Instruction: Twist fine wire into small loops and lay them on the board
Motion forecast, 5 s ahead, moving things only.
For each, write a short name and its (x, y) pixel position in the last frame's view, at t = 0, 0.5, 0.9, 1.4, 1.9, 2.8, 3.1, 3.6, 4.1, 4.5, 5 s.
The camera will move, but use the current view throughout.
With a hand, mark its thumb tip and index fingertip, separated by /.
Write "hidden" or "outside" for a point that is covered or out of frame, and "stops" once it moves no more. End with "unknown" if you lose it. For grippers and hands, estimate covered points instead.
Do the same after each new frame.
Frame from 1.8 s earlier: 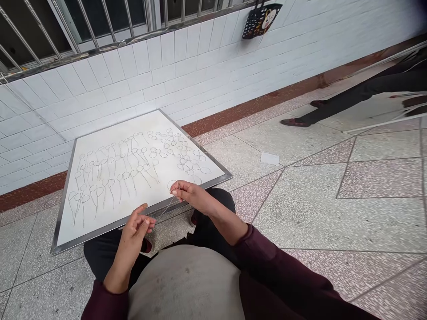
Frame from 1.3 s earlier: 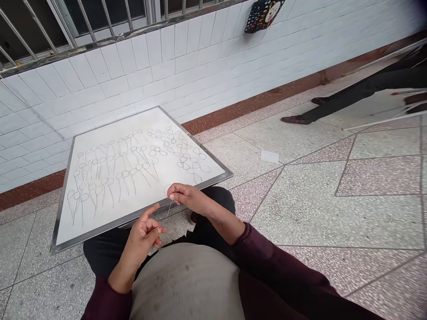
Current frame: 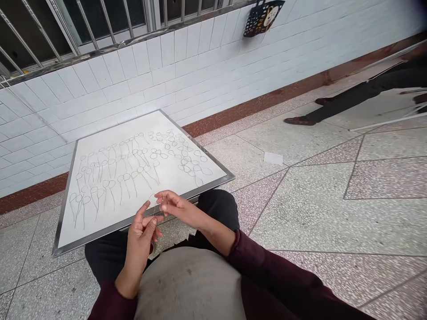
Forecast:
fine looped wire: (156, 214) (151, 214) (152, 215) (155, 213) (149, 211) (144, 215) (145, 214) (142, 214) (142, 215) (142, 215) (141, 212)
left hand: (156, 217)/(148, 203) (152, 221)/(146, 207) (150, 218)/(141, 203) (153, 217)/(148, 203) (150, 215)/(144, 203) (144, 216)/(137, 205) (144, 218)/(139, 204) (140, 215)/(134, 203) (138, 215)/(133, 203) (140, 217)/(136, 203) (138, 216)/(133, 205)
right hand: (161, 208)/(155, 197) (153, 215)/(150, 202) (158, 205)/(151, 194) (156, 201)/(149, 208) (148, 202)/(146, 210) (142, 213)/(144, 213) (143, 208)/(145, 209) (139, 211)/(142, 212) (143, 203)/(144, 211) stops

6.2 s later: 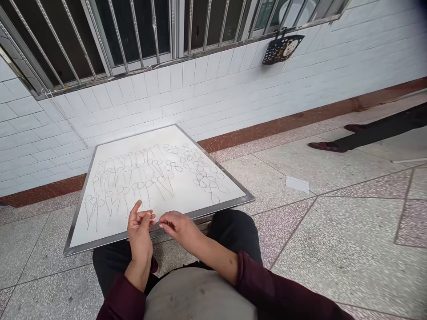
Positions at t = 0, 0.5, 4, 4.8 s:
fine looped wire: hidden hidden (168, 160) (172, 208)
right hand: (161, 225)/(159, 226) (167, 215)/(164, 216) (170, 159)/(167, 160) (177, 206)/(174, 201)

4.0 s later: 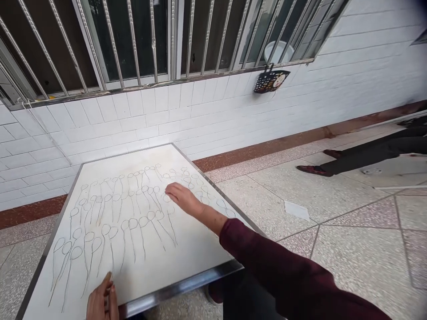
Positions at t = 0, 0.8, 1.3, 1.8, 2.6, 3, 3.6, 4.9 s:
fine looped wire: (167, 194) (183, 309) outside outside outside outside outside (172, 315)
right hand: (169, 193)/(165, 193) (192, 309)/(186, 295) (188, 312)/(182, 301) (183, 310)/(181, 300) outside/(173, 318) outside/(174, 309) outside/(171, 314) (180, 313)/(175, 295)

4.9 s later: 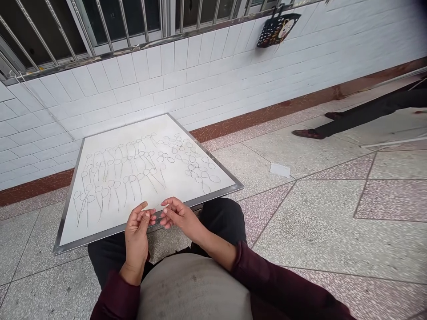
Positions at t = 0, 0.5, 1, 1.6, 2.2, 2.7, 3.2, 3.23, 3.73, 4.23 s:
fine looped wire: (158, 212) (156, 216) (156, 216) (156, 217) (158, 220) (160, 221) (159, 222) (159, 223) (165, 230) (159, 226)
left hand: (149, 212)/(146, 203) (148, 211)/(145, 202) (150, 213)/(145, 203) (149, 213)/(144, 203) (156, 218)/(153, 207) (156, 219)/(151, 204) (149, 236)/(157, 218) (149, 237)/(158, 218) (150, 245)/(165, 225) (158, 233)/(161, 207)
right hand: (163, 209)/(161, 205) (161, 214)/(156, 216) (159, 214)/(156, 215) (159, 217)/(157, 216) (160, 216)/(162, 221) (165, 216)/(158, 211) (175, 218)/(166, 219) (175, 218)/(166, 220) (180, 226)/(174, 230) (166, 225)/(162, 232)

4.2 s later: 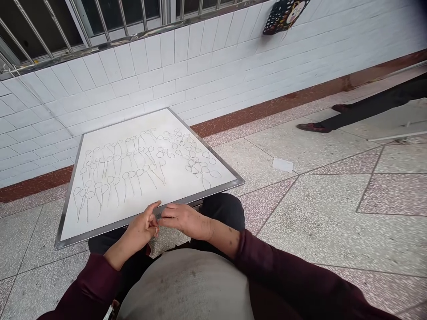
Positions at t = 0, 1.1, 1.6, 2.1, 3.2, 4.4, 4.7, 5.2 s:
fine looped wire: (157, 221) (158, 208) (153, 208) (146, 211) (149, 209) (161, 216) stops
left hand: (157, 229)/(160, 203) (155, 207)/(147, 198) (148, 206)/(141, 195) (139, 205)/(129, 194) (148, 209)/(135, 194) (162, 216)/(152, 197) stops
right hand: (164, 221)/(161, 227) (168, 209)/(159, 205) (162, 216)/(154, 211) (159, 223)/(154, 223) (157, 224)/(152, 224) (162, 213)/(159, 211) (160, 215)/(159, 212) (159, 216)/(158, 215)

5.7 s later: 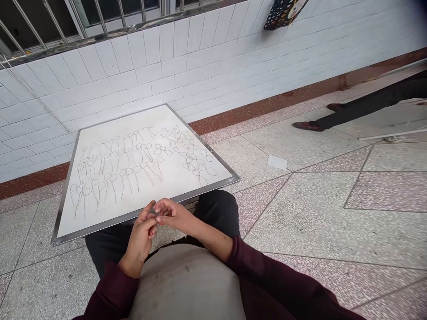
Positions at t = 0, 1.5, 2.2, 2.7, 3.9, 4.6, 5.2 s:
fine looped wire: (155, 219) (168, 212) (181, 198) (171, 200) (151, 176) (161, 161) (172, 169)
left hand: (159, 218)/(154, 202) (171, 214)/(164, 199) (176, 209)/(169, 194) (170, 210)/(164, 194) (154, 180)/(152, 173) (166, 182)/(160, 176) (145, 194)/(144, 189)
right hand: (155, 219)/(155, 211) (168, 207)/(171, 208) (184, 191)/(186, 193) (171, 194)/(174, 195) (150, 171)/(152, 174) (163, 154)/(163, 158) (172, 165)/(173, 165)

